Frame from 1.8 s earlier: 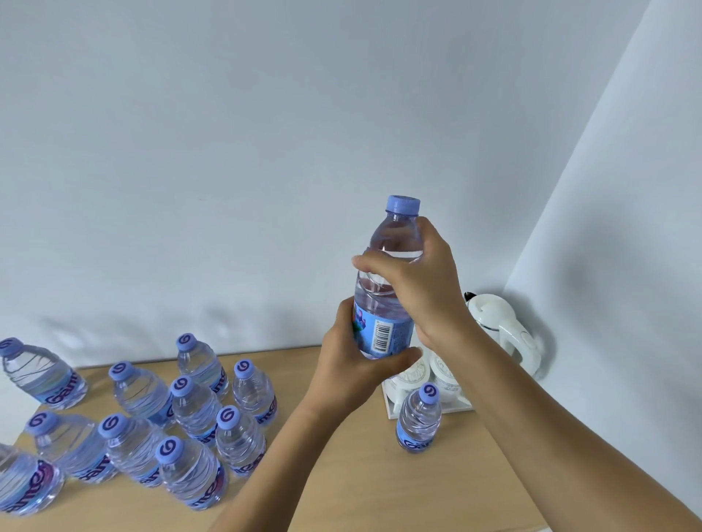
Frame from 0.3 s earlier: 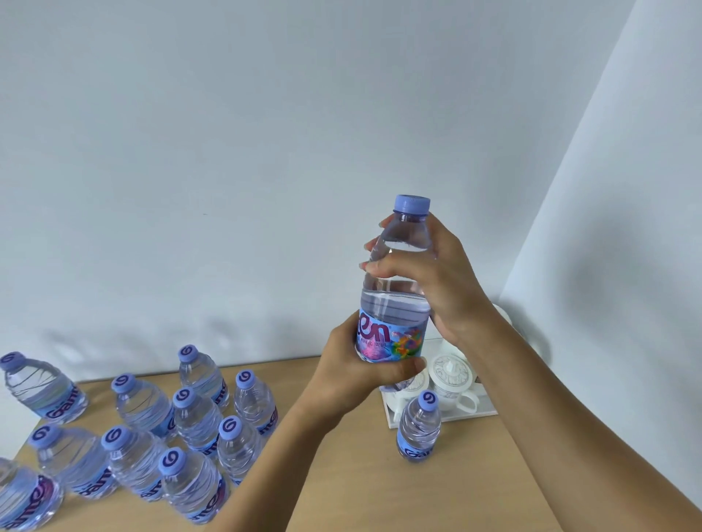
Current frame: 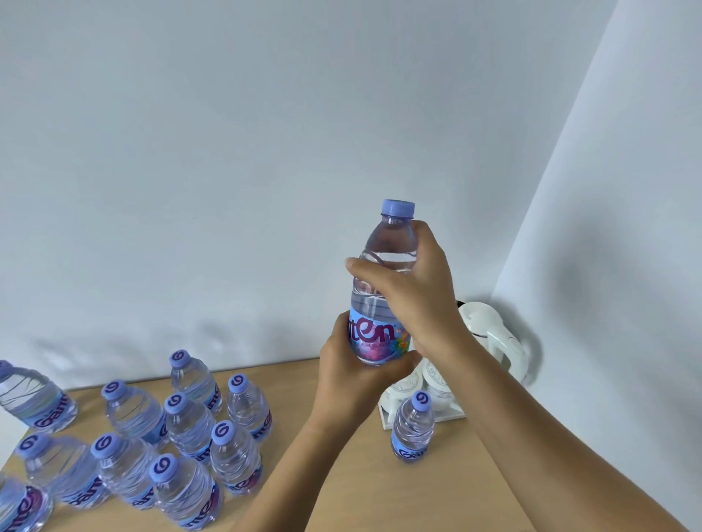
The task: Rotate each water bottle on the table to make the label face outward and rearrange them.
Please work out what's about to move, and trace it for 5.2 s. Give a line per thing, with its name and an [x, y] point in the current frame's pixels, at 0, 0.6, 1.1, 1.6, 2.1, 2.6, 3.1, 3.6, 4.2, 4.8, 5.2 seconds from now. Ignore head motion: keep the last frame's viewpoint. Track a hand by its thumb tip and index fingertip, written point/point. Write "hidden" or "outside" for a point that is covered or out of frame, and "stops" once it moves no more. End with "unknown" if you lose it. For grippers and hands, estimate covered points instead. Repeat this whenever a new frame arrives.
clear water bottle with blue cap and label: [385, 291] [408, 291] [432, 298] [479, 317] [504, 393] [478, 443] [462, 440] [454, 421] stops
left hand: [420, 359]/[386, 321] [441, 369]/[402, 321] [462, 384]/[438, 337] [502, 394]/[469, 341] [514, 455]/[494, 414] [486, 490]/[459, 435] [468, 475]/[435, 454] [458, 456]/[435, 454] [441, 479]/[417, 470] [316, 440]/[290, 431] [299, 429]/[278, 414]
right hand: [349, 260]/[376, 233] [378, 256]/[401, 234] [403, 265]/[414, 239] [471, 286]/[470, 267] [500, 374]/[499, 359] [476, 441]/[473, 414] [461, 443]/[459, 411] [454, 424]/[453, 394] [446, 406]/[449, 363] [301, 376]/[302, 339] [234, 392]/[240, 361]

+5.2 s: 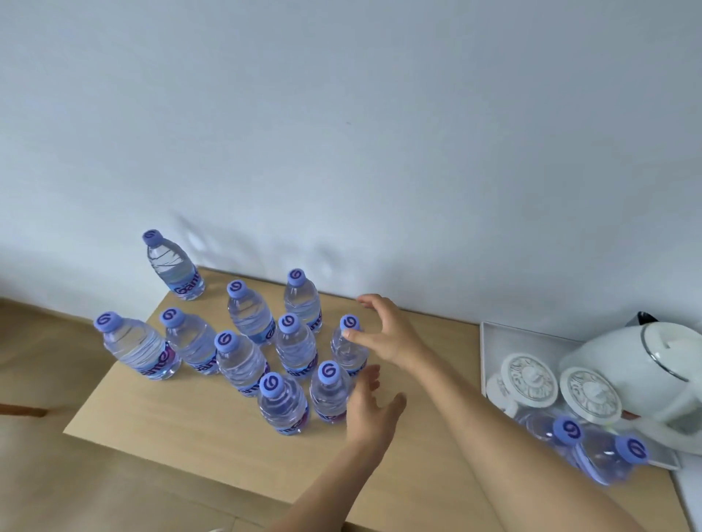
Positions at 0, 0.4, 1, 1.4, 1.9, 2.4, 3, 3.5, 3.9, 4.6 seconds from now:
clear water bottle with blue cap and label: [350, 349] [350, 346] [451, 317] [540, 306] [647, 303] [693, 326] outside outside [684, 529] [655, 493]
left hand: [400, 394]/[379, 368] [399, 395]/[382, 369] [450, 383]/[404, 347] [557, 387]/[512, 332] [664, 428]/[612, 343] outside/[669, 383] outside outside outside/[647, 511] [643, 519]/[602, 488]
right hand: [343, 333]/[354, 301] [334, 335]/[341, 321] [449, 274]/[455, 277] [589, 227]/[569, 241] [677, 226]/outside outside outside outside outside/[701, 496] [660, 500]/[687, 475]

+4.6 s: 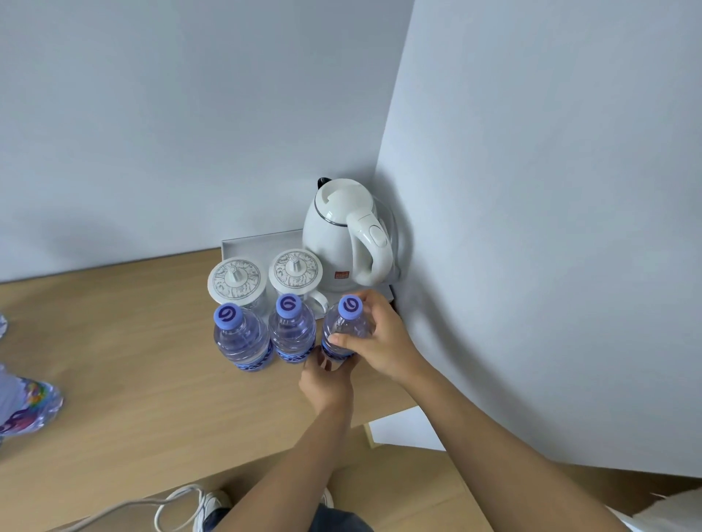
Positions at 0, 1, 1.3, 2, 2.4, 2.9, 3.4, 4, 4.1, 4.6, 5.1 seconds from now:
clear water bottle with blue cap and label: [22, 404] [22, 404] [22, 404] [22, 404] [1, 400] outside outside outside outside outside outside
left hand: [355, 353]/[330, 346] [331, 367]/[306, 361] [244, 374]/[217, 371] outside outside outside outside outside outside outside outside
right hand: [332, 337]/[345, 305] [313, 307]/[331, 255] [215, 289]/[221, 237] outside outside outside unknown

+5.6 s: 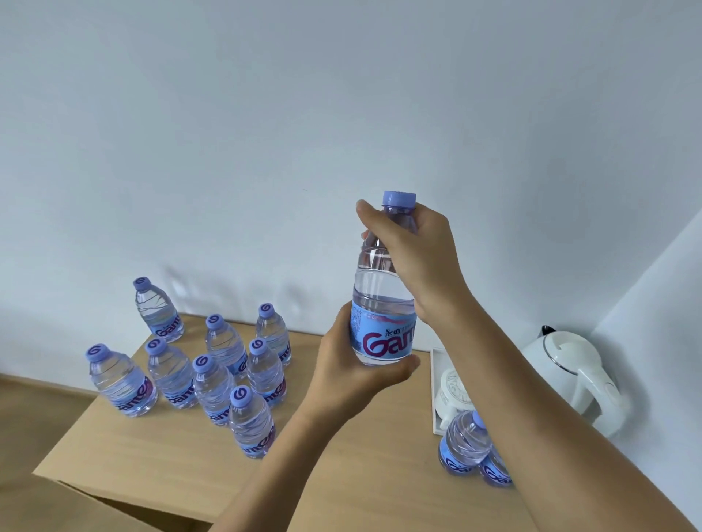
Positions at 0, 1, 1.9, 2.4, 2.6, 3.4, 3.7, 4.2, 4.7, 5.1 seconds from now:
clear water bottle with blue cap and label: [387, 287] [449, 316] [583, 456] [601, 518] [595, 524] [579, 490] [577, 480] [573, 469] [585, 466] [613, 476]
left hand: [415, 364]/[389, 316] [476, 400]/[453, 351] outside/[593, 478] outside/[614, 524] outside/[596, 520] [602, 524]/[572, 495] [603, 512]/[565, 486] [598, 507]/[567, 485] [603, 529]/[562, 497] [533, 524]/[515, 493]
right hand: [362, 202]/[373, 231] [444, 273]/[448, 255] [622, 453]/[623, 419] [645, 523]/[646, 494] outside/[640, 504] [618, 497]/[622, 458] [623, 489]/[624, 451] [616, 475]/[620, 443] [612, 470]/[637, 432] [528, 397]/[543, 360]

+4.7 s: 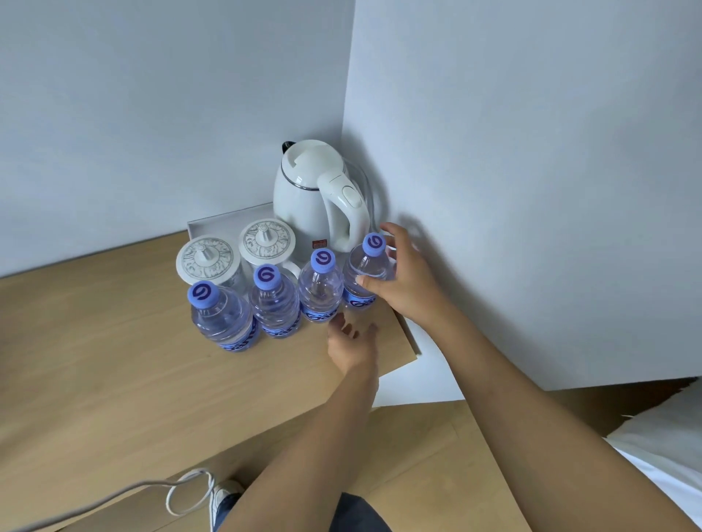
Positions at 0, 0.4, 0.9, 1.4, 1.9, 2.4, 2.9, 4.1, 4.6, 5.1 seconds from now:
left hand: [373, 322]/[344, 313] [306, 361]/[287, 342] [39, 452]/[14, 443] outside outside outside outside outside outside unknown
right hand: [358, 277]/[375, 227] [228, 249]/[234, 190] outside outside outside outside unknown

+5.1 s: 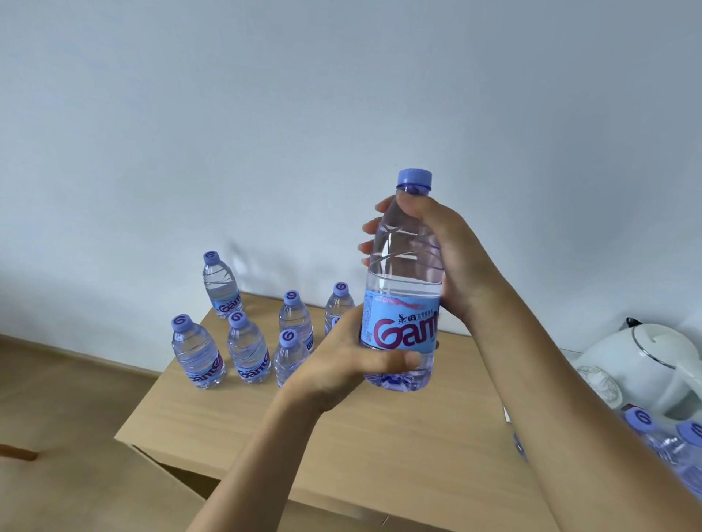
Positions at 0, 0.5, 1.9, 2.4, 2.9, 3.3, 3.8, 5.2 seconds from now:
clear water bottle with blue cap and label: [405, 281] [407, 290] outside outside outside outside outside outside
left hand: [419, 360]/[425, 317] [429, 365]/[415, 322] outside/[691, 514] outside outside/[676, 509] outside/[675, 494] outside/[663, 502] [635, 514]/[612, 483]
right hand: [393, 202]/[378, 215] [395, 214]/[398, 230] outside outside outside outside outside outside

